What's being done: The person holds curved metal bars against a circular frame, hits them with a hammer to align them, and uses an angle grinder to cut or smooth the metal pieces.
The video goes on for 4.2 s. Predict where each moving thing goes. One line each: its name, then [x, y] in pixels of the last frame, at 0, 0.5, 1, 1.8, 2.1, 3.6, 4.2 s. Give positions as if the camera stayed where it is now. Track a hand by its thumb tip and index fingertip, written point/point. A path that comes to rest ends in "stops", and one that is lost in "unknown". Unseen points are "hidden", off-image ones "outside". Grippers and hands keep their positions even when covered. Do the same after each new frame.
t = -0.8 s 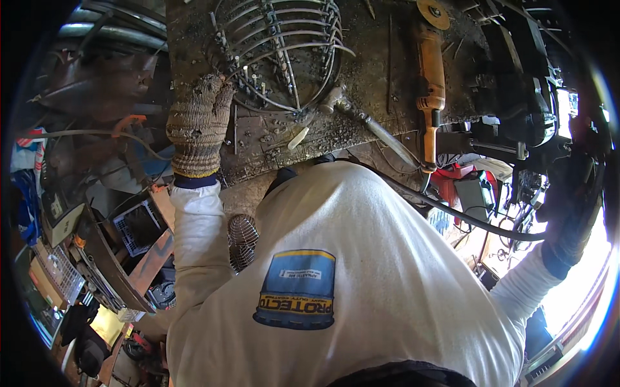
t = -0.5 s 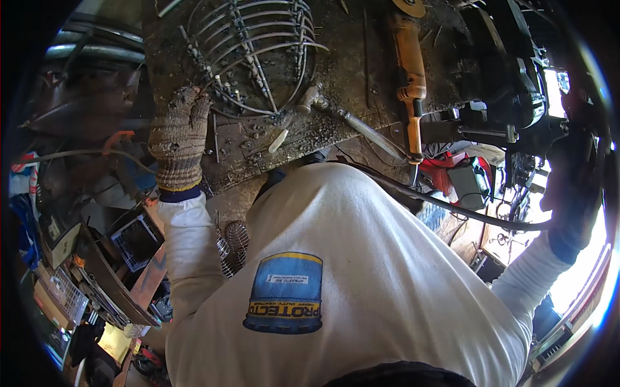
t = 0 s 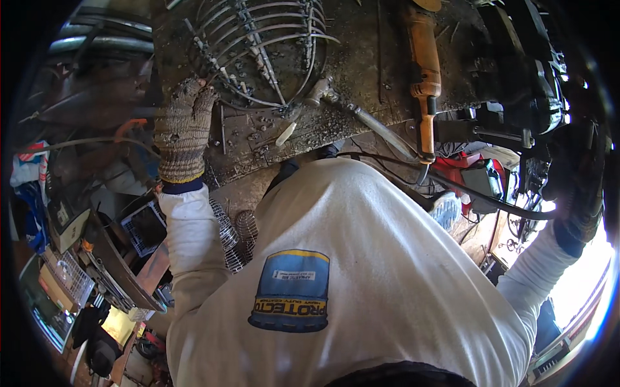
welding electrode holder with rod: [584, 116] [558, 44] [546, 28] [529, 15] [526, 14] [529, 15] [536, 25]
right hand: [586, 162]/[576, 132] [580, 135]/[566, 104] [574, 117]/[556, 88] [568, 100]/[547, 74] [567, 97]/[545, 71] [565, 107]/[556, 83] [568, 98]/[547, 71]

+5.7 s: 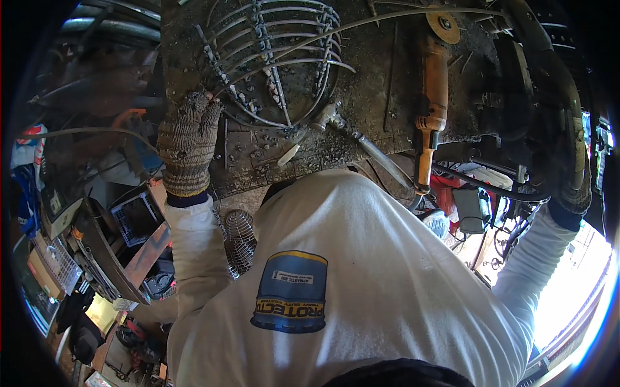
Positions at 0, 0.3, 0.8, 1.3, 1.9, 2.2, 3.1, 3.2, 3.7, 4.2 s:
welding electrode holder with rod: [542, 53] [542, 53] [552, 65] [541, 50] [542, 50] [541, 50] [553, 61] [552, 59] [550, 79] [544, 94]
left hand: [215, 105]/[207, 97] [211, 105]/[206, 97] [212, 105]/[206, 95] [213, 106]/[209, 97] [215, 104]/[208, 97] [214, 104]/[207, 97] [211, 106]/[203, 95] [210, 106]/[202, 95] [200, 101]/[207, 90] [209, 93]/[204, 89]
right hand: [565, 142]/[554, 110] [563, 143]/[555, 111] [558, 143]/[560, 117] [559, 140]/[559, 113] [559, 137]/[559, 111] [558, 138]/[559, 111] [558, 143]/[563, 118] [559, 144]/[563, 119] [559, 141]/[560, 113] [552, 138]/[551, 110]

